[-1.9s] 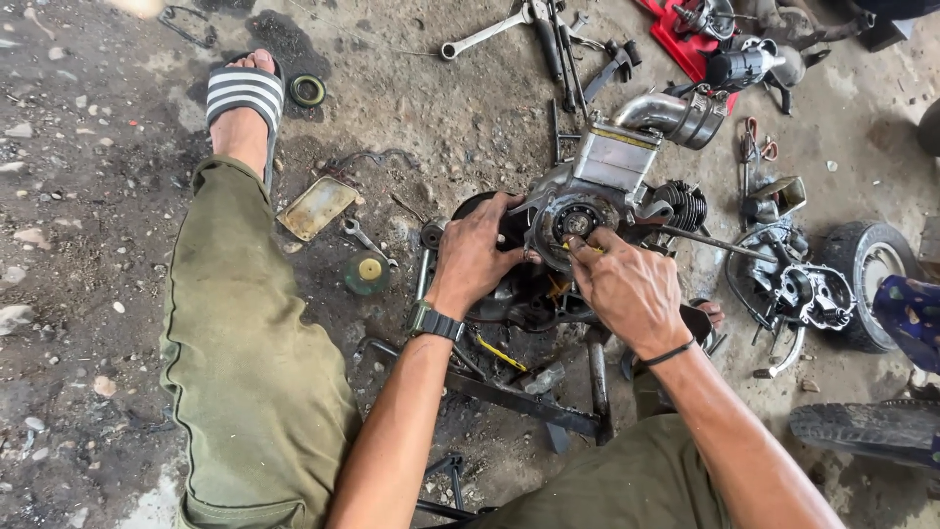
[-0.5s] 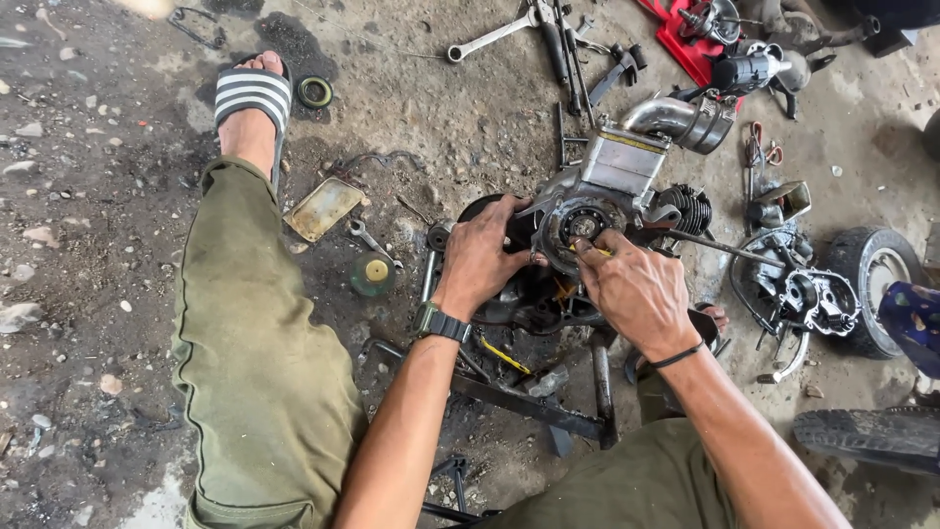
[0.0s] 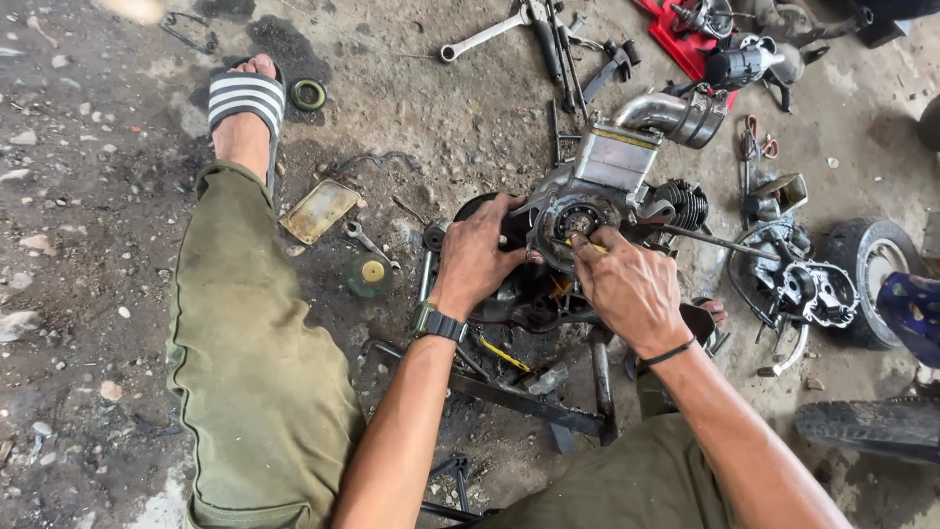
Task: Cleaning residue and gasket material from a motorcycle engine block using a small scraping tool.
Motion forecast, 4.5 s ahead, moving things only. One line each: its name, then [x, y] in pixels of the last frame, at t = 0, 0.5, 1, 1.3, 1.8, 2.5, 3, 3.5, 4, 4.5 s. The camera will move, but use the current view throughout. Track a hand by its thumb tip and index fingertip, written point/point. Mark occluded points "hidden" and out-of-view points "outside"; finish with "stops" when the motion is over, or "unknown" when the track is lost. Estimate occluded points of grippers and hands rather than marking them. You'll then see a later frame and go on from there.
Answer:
yellow utility knife: [592, 248] [594, 251] [592, 255] [592, 248] [594, 250] [591, 245] [589, 252] [625, 258] [656, 269] [678, 268]
left hand: [541, 256]/[521, 204] [539, 257]/[520, 205] [540, 256]/[522, 205] [541, 257]/[522, 204] [539, 256]/[523, 205] [539, 255]/[520, 206] [538, 257]/[518, 206] [530, 273]/[531, 243] [537, 301]/[542, 255] [567, 305]/[571, 267]
right hand: [584, 260]/[584, 256] [585, 262]/[586, 260] [582, 262]/[587, 266] [585, 260]/[586, 257] [587, 262]/[587, 261] [584, 260]/[582, 256] [586, 261]/[585, 262] [620, 271]/[615, 249] [652, 272]/[644, 253] [671, 274]/[661, 246]

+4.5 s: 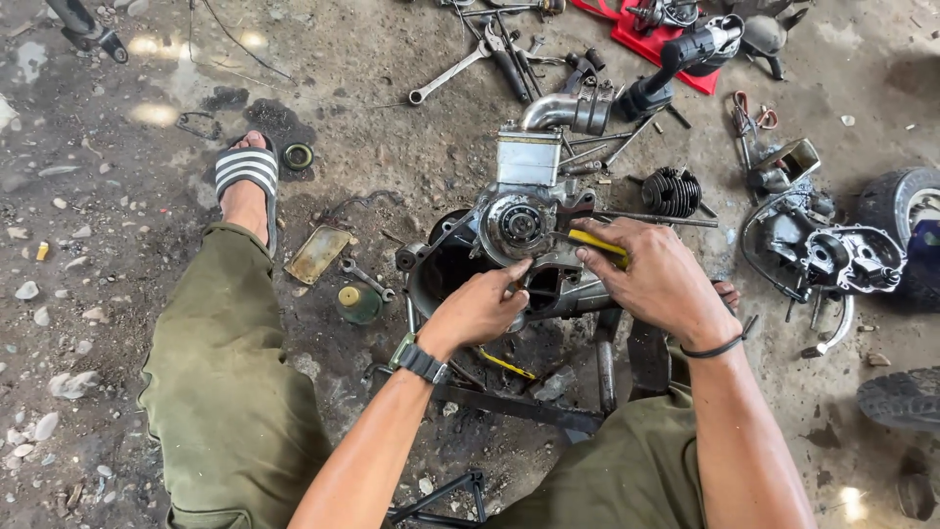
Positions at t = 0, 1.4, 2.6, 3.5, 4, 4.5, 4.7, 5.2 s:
yellow utility knife: [595, 244] [610, 243] [568, 323] [550, 313] [546, 263] [533, 262] stops
left hand: [517, 298]/[525, 265] [579, 339]/[568, 345] [491, 286]/[506, 281] [444, 250]/[440, 270] [497, 273]/[494, 262] [515, 271]/[522, 268] stops
right hand: [583, 250]/[581, 228] [595, 252]/[590, 230] [549, 338]/[537, 296] [550, 323]/[556, 296] [547, 274]/[550, 265] [517, 269]/[530, 262] stops

